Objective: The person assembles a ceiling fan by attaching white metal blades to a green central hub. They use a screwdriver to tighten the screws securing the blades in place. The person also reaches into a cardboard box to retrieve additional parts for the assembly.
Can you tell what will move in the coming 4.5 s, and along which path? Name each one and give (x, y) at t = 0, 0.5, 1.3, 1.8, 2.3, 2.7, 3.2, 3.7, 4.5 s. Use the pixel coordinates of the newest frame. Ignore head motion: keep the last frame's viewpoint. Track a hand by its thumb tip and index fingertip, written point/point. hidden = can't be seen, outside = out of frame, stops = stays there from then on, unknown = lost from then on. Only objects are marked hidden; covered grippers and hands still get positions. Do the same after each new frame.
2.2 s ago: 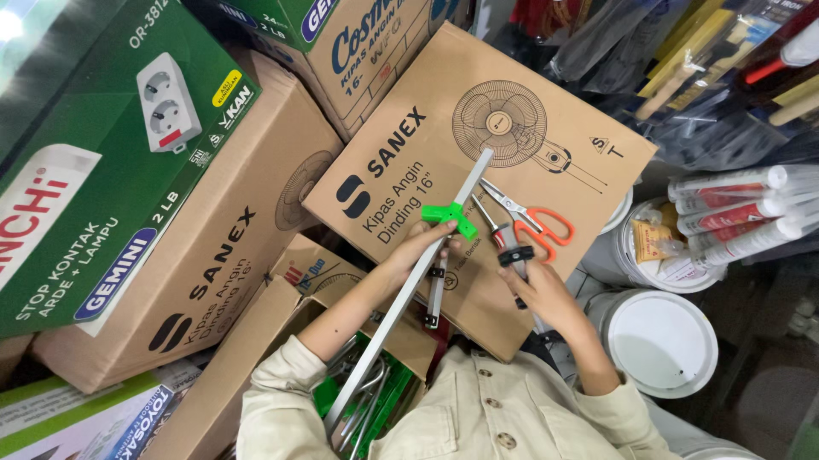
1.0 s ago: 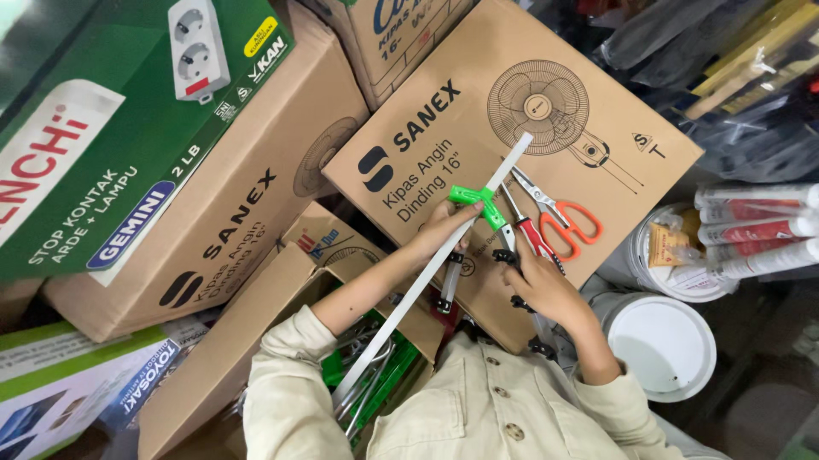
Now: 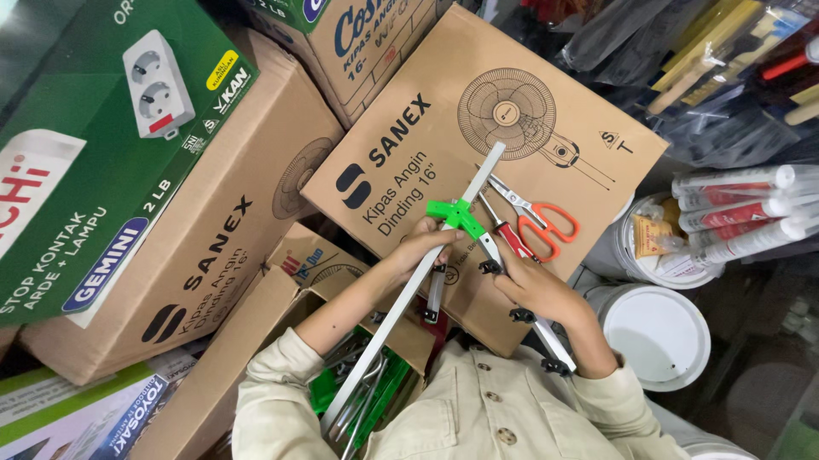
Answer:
long aluminium bar with green hub: (413, 284) (411, 287) (443, 294) (447, 299) (443, 306) stops
short aluminium arm with black clips: (527, 303) (514, 299) (528, 258) (530, 274) (525, 278) (529, 280) (524, 279) (547, 326) (554, 339)
left hand: (459, 235)/(462, 222) (456, 226)/(430, 199) (478, 247)/(480, 202) (486, 257)/(498, 230) (489, 266)/(498, 245) (489, 266)/(496, 243) (487, 269)/(495, 247) (495, 272)/(500, 249) (492, 277)/(497, 251)
right hand: (498, 279)/(496, 235) (496, 273)/(487, 232) (492, 251)/(507, 233) (493, 264)/(511, 246) (489, 267)/(504, 245) (490, 270)/(508, 246) (498, 281)/(505, 247) (518, 300)/(532, 271) (534, 315)/(521, 281)

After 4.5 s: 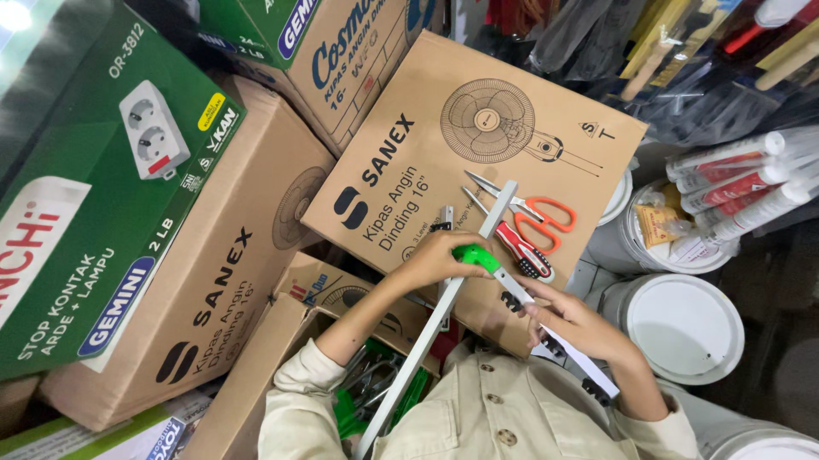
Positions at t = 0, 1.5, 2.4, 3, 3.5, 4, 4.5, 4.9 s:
short aluminium arm with black clips: (554, 332) (547, 322) (544, 325) (532, 325) (538, 326) (536, 323) (531, 321) (527, 318)
left hand: (484, 277)/(486, 251) (478, 267)/(481, 244) (477, 273)/(479, 248) (480, 279)/(477, 254) (483, 276)/(479, 248) (458, 240)/(460, 223) (466, 247)/(473, 242) (464, 245)/(473, 241)
right hand: (531, 310)/(515, 278) (521, 296)/(504, 277) (503, 289)/(487, 269) (489, 271)/(479, 283) (486, 269)/(481, 284) (487, 267)/(481, 280) (484, 266)/(477, 281) (483, 263)/(472, 274)

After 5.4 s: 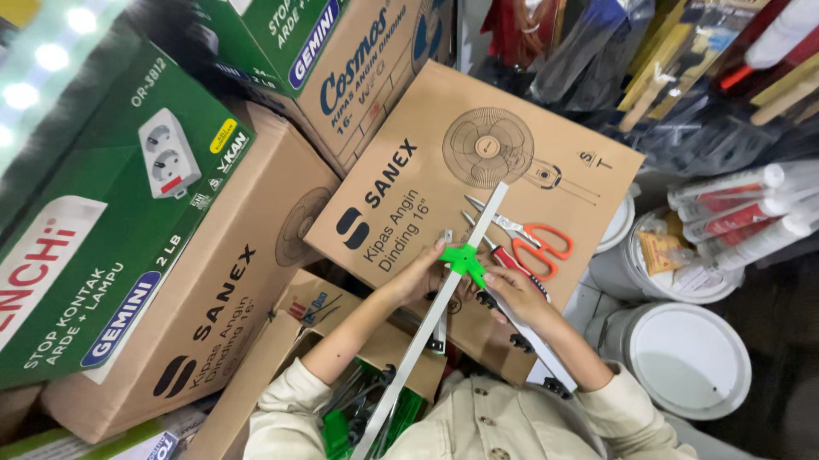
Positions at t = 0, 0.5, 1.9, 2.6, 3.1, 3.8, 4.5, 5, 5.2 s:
short aluminium arm with black clips: (527, 335) (521, 329) (522, 334) (528, 337) (525, 334) (528, 333) (524, 306) (486, 288) (472, 290)
short aluminium arm with black clips: (442, 294) (442, 294) (442, 294) (442, 294) (442, 294) (459, 308) (527, 254) (506, 213) (515, 206)
left hand: (438, 240)/(467, 246) (434, 230)/(473, 245) (437, 234)/(471, 248) (446, 240)/(478, 254) (439, 253)/(459, 254) (418, 244)/(453, 249) (425, 221)/(464, 226) (439, 217)/(481, 234) (441, 224)/(479, 226)
right hand: (489, 277)/(476, 280) (481, 271)/(468, 273) (479, 286)/(468, 286) (485, 284)/(472, 286) (506, 265)/(491, 264) (465, 292)/(453, 271) (516, 252)/(518, 237) (494, 234)/(484, 216) (502, 227)/(495, 205)

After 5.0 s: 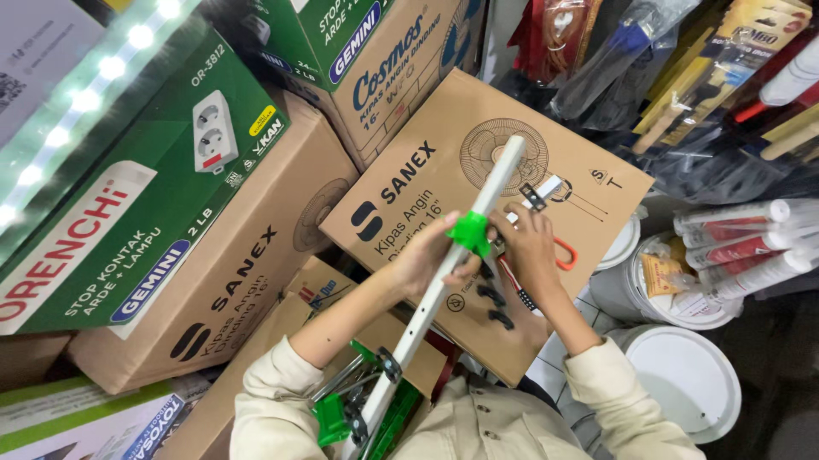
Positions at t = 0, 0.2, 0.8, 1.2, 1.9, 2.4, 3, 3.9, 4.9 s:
long aluminium bar with green hub: (431, 296) (429, 300) (416, 287) (415, 314) (419, 318) (422, 317) (425, 323) stops
short aluminium arm with black clips: (494, 284) (480, 285) (417, 254) (382, 237) (387, 240) (390, 238) (391, 242) (392, 242) (370, 236)
short aluminium arm with black clips: (518, 213) (528, 207) (542, 287) (545, 290) (548, 290) (556, 294) (560, 300) (573, 288) (584, 314)
left hand: (454, 211)/(492, 232) (455, 218)/(491, 224) (452, 203)/(466, 191) (457, 240)/(457, 216) (459, 249)/(460, 215) (464, 247)/(465, 215) (466, 253)/(468, 225) (469, 266)/(459, 244) (471, 255)/(478, 251)
right hand: (503, 236)/(495, 218) (512, 229)/(507, 207) (521, 257)/(533, 248) (519, 269)/(537, 250) (524, 285)/(536, 276) (528, 284)/(536, 276) (530, 280)/(533, 261) (495, 264)/(511, 263) (514, 290)/(524, 281)

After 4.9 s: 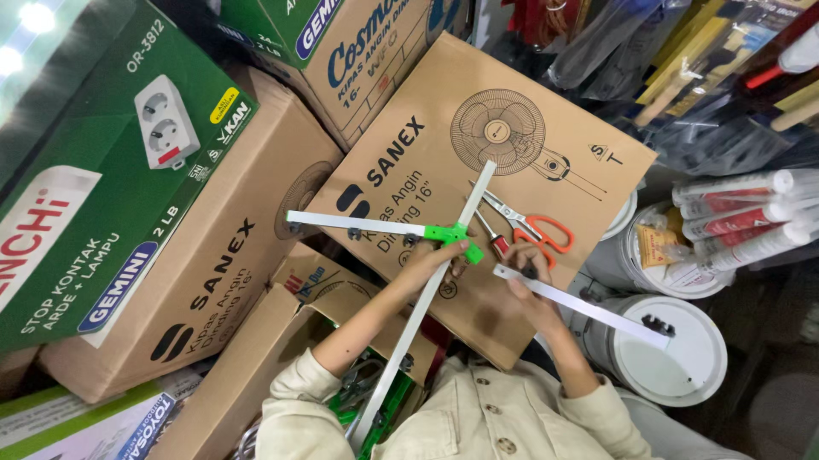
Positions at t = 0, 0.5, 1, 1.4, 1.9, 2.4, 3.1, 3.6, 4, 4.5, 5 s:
short aluminium arm with black clips: (581, 307) (542, 324) (522, 329) (518, 334) (532, 319) (519, 318) (523, 317) (524, 320) (530, 325) (530, 324) (522, 324)
right hand: (509, 279)/(519, 269) (502, 280)/(517, 274) (489, 289)/(493, 279) (483, 287)/(490, 281) (511, 304)/(498, 266) (500, 290)/(488, 265) (503, 287)/(489, 263) (497, 282)/(479, 272) (494, 276)/(479, 264) (489, 268)/(471, 257) (488, 271)/(471, 260)

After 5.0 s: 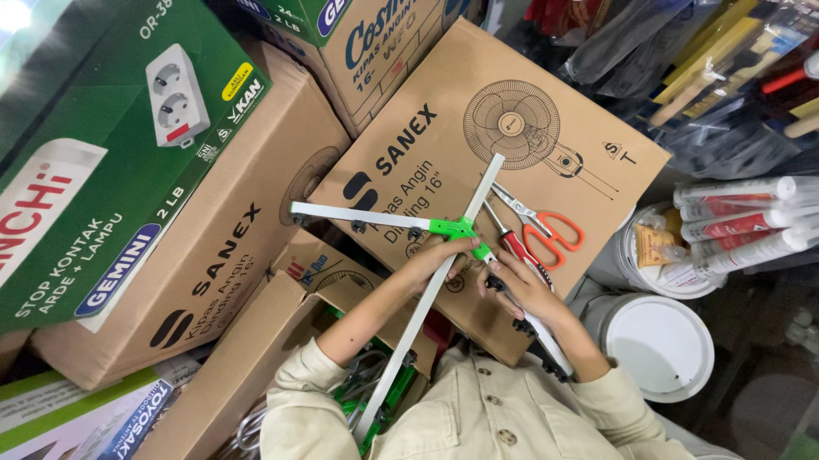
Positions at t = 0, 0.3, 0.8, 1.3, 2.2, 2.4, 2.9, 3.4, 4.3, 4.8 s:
left hand: (476, 240)/(477, 238) (483, 249)/(488, 247) (476, 242)/(482, 242) (478, 245)/(485, 254) (479, 249)/(485, 257) (479, 247)/(486, 252) (478, 249)/(484, 256) (479, 250)/(483, 259) (473, 234)/(494, 244) (473, 237)/(493, 247)
right hand: (496, 263)/(479, 251) (495, 262)/(477, 246) (505, 274)/(485, 251) (500, 271)/(484, 253) (496, 261)/(490, 260) (493, 261)/(490, 259) (494, 260)/(491, 262) (490, 260)/(486, 266) (490, 264)/(473, 289) (496, 252)/(472, 265)

